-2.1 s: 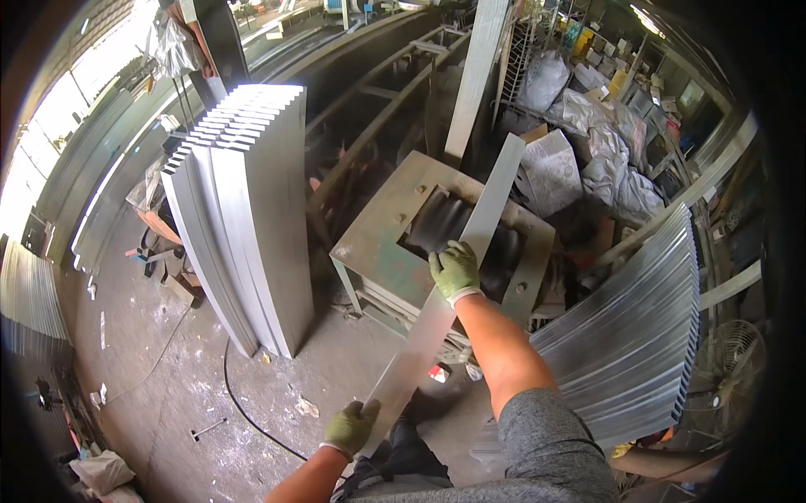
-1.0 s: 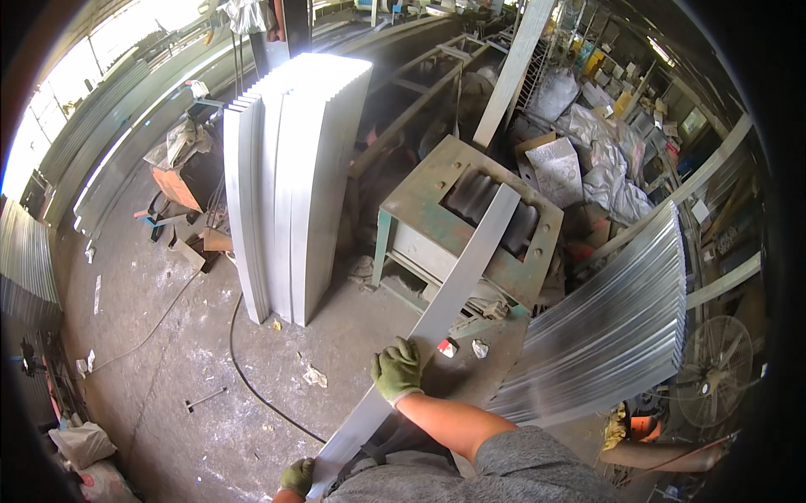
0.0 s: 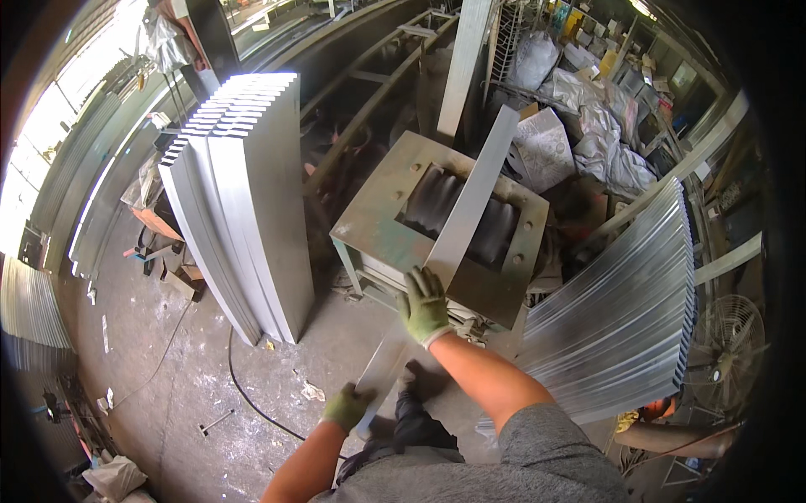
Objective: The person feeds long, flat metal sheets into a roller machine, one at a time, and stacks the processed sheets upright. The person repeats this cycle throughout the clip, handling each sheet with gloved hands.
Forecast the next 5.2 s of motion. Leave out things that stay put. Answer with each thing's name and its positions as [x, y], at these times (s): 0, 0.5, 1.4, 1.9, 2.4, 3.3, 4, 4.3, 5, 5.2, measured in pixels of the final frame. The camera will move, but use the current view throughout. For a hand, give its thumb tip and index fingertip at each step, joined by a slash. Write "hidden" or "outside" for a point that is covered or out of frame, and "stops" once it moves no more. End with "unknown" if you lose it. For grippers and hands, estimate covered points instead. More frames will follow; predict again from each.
long flat silver metal bar: [443, 262] [483, 182] [486, 180] [473, 222] [440, 287] [412, 337] [385, 334] [403, 268] [288, 394] [343, 388]
left hand: [376, 392]/[358, 394] [431, 268]/[418, 276] [450, 273]/[427, 282] [441, 315]/[425, 325] [379, 407]/[363, 408] [333, 473]/[324, 473] [292, 463]/[287, 457] [321, 430]/[309, 416] [174, 462]/[119, 463] [242, 473]/[210, 444]
right hand: [401, 294]/[408, 276] [439, 263]/[442, 251] [435, 209]/[442, 215] [424, 250]/[434, 259] [362, 353]/[370, 356] [364, 371]/[370, 368] [395, 344]/[409, 333] [363, 341]/[364, 322] [353, 394]/[343, 383] [372, 388]/[356, 381]

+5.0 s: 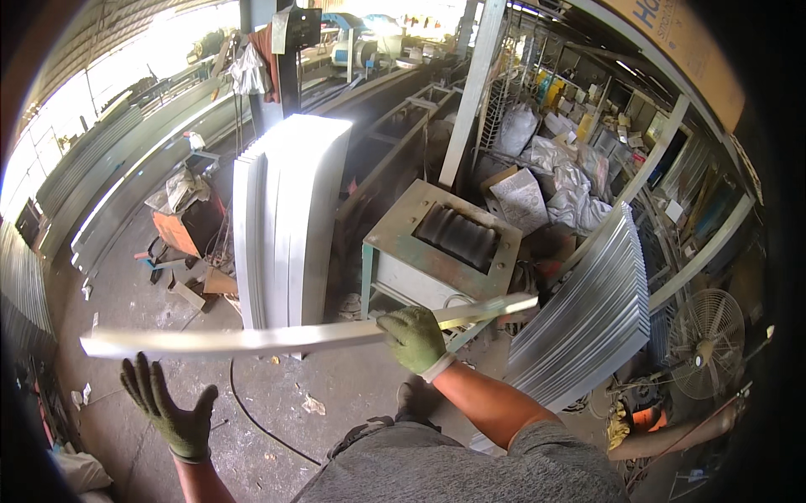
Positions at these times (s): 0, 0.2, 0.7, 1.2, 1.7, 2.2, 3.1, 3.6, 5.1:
long flat silver metal bar: [334, 334] [371, 348] [411, 330] [434, 292] [417, 333] [397, 372] [416, 336] [438, 292] [408, 351]
left hand: [208, 385]/[152, 360] [251, 449]/[224, 411] [331, 452]/[319, 450] [381, 389]/[370, 390] [357, 438]/[350, 435] [332, 479]/[324, 476] [355, 445]/[346, 442] [400, 355]/[386, 371] [325, 451]/[324, 462]
right hand: [389, 334]/[382, 323] [397, 343]/[386, 335] [423, 318]/[411, 309] [432, 264]/[437, 267] [410, 307]/[415, 310] [382, 363]/[389, 362] [399, 320]/[402, 319] [431, 248]/[438, 257] [376, 345]/[386, 352]

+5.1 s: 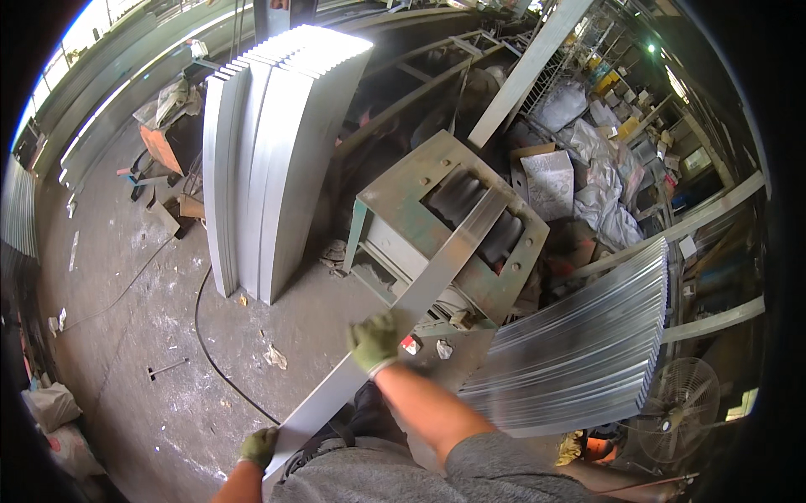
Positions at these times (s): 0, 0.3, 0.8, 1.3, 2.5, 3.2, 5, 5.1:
long flat silver metal bar: [384, 337] [405, 321] [386, 338] [413, 299] [374, 320] [387, 314] [390, 335] [390, 336]
left hand: [275, 428]/[274, 435] [325, 395]/[317, 402] [266, 436]/[263, 441] [359, 387]/[345, 357] [275, 431]/[278, 416] [295, 426]/[282, 411] [298, 422]/[294, 426] [297, 423]/[293, 427]
right hand: [349, 326]/[359, 334] [408, 263]/[416, 273] [333, 359]/[336, 352] [408, 257]/[422, 271] [313, 346]/[331, 357] [312, 364]/[328, 370] [341, 340]/[354, 349] [339, 342]/[352, 351]

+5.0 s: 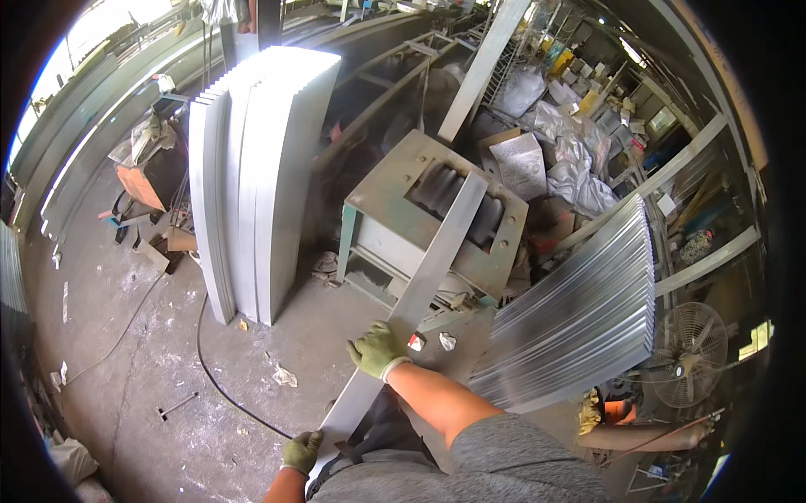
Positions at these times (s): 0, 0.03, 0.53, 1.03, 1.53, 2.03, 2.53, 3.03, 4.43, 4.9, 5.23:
long flat silver metal bar: [397, 329] [396, 331] [384, 347] [365, 347] [395, 310] [368, 261] [236, 258] [154, 242] [207, 205] [192, 209] [192, 209]
left hand: [322, 432]/[318, 438] [321, 433]/[317, 439] [305, 450]/[301, 454] [279, 456]/[271, 460] [280, 434]/[265, 417] [397, 299]/[328, 231] [261, 249]/[211, 219] [158, 208]/[136, 183] [217, 198]/[195, 182] [202, 206]/[188, 189] [208, 244]/[187, 233]
right hand: [350, 342]/[364, 349] [349, 344]/[363, 351] [330, 368]/[345, 374] [381, 325]/[403, 307] [388, 312]/[379, 304] [344, 338]/[341, 327] [366, 327]/[362, 323] [455, 340]/[456, 343] [390, 349]/[394, 349] [375, 355]/[385, 358] [415, 376]/[427, 383]

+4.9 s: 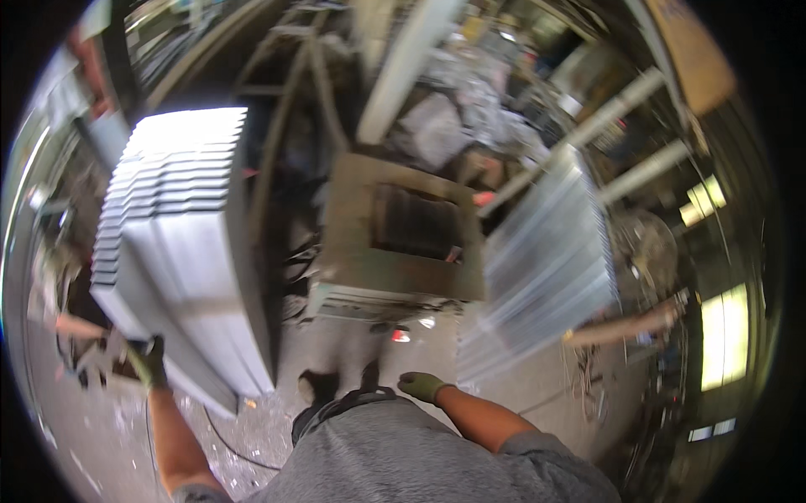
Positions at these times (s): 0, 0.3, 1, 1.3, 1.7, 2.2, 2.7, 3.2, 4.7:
long flat silver metal bar: hidden [541, 345] [547, 339] [550, 340] [549, 339] [576, 345] [528, 367] [452, 382] [421, 289]
left hand: [156, 337]/[130, 327] [187, 370]/[160, 370] [286, 414]/[261, 404] [290, 401]/[263, 391] [303, 420]/[279, 413] [326, 412]/[307, 400] [346, 440]/[319, 416] [347, 474]/[342, 467] [395, 437]/[383, 436]
right hand: [397, 386]/[401, 378] [432, 381]/[439, 376] [535, 320]/[555, 323] [540, 318]/[557, 324] [541, 317]/[557, 321] [554, 337]/[564, 330] [536, 333]/[526, 326] [447, 330]/[431, 321] [386, 244]/[381, 264]

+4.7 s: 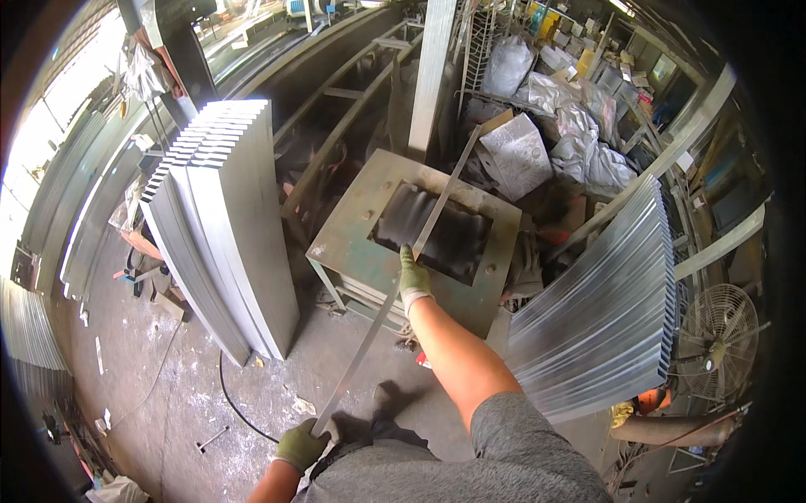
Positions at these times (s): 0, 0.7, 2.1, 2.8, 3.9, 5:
long flat silver metal bar: [393, 289] [372, 353] [421, 233] [456, 176] [376, 377] [409, 302]
left hand: [325, 435]/[319, 429] [303, 483]/[299, 475] [364, 355]/[357, 356] [402, 271]/[393, 273] [301, 502]/[297, 493] [357, 408]/[346, 418]
right hand: [402, 246]/[400, 269] [374, 319]/[379, 339] [428, 351]/[414, 367] [455, 402]/[454, 412] [358, 387]/[377, 372] [419, 237]/[434, 223]

